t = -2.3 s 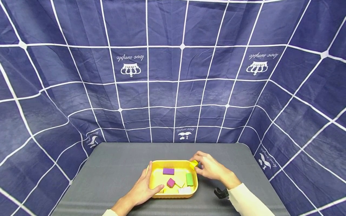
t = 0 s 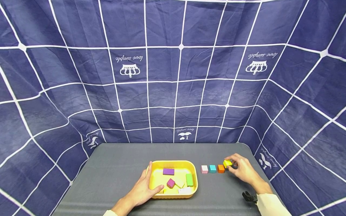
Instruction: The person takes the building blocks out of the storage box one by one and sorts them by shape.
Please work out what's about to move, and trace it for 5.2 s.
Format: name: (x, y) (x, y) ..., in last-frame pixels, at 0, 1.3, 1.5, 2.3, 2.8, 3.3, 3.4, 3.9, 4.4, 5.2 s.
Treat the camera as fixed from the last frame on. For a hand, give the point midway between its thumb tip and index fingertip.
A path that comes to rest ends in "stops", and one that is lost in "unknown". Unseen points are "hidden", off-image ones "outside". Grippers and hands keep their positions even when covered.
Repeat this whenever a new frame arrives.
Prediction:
right hand: (226, 166) (227, 172) (226, 171) (221, 166) (206, 167) (189, 170) (186, 170) (173, 175) (167, 184) (167, 187)

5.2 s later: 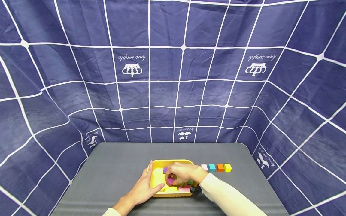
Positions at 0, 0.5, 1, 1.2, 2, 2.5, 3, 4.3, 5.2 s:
magenta cube block: (170, 181) (171, 177) (176, 175) (177, 175) (184, 172) (191, 169) (200, 167) (224, 161) (236, 163)
right hand: (168, 185) (168, 180) (172, 178) (174, 179) (181, 177) (188, 174) (197, 170) (222, 163) (236, 165)

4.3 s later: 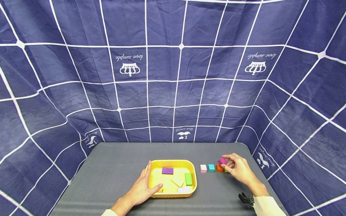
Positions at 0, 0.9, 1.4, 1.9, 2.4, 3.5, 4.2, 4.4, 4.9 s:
magenta cube block: (223, 161) (236, 163) (237, 167) stops
right hand: (221, 164) (235, 165) (236, 169) (235, 169) (238, 164) (197, 167) (177, 174) (174, 180) (174, 186)

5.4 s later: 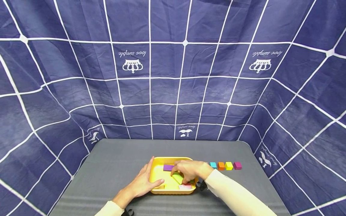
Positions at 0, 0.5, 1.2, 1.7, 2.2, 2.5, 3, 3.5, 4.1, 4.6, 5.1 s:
pale yellow rectangular block: (178, 178) (178, 177) (182, 174) (187, 172) (192, 172) (195, 172) (200, 173) (205, 176) (207, 181) (208, 182) (208, 184)
right hand: (175, 183) (174, 181) (179, 177) (183, 175) (189, 174) (193, 175) (197, 176) (203, 179) (205, 185) stops

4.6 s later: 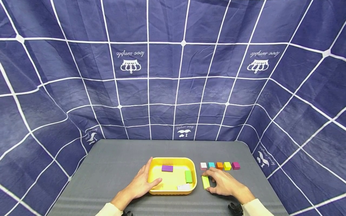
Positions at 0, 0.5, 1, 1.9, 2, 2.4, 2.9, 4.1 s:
purple rectangular block: (168, 169) (168, 169) (168, 169) (168, 169) (168, 169) (168, 169) (167, 170) (168, 177)
right hand: (203, 186) (204, 184) (197, 175) (177, 176) (174, 177) (168, 179) (166, 178) (165, 181)

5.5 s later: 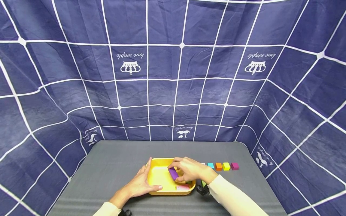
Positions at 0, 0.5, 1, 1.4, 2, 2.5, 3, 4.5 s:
purple rectangular block: (174, 174) (178, 174) (183, 174) (187, 175) (195, 176) (203, 176) (210, 176) (214, 182)
right hand: (170, 177) (175, 177) (179, 178) (183, 179) (192, 179) (200, 179) (208, 180) (211, 186)

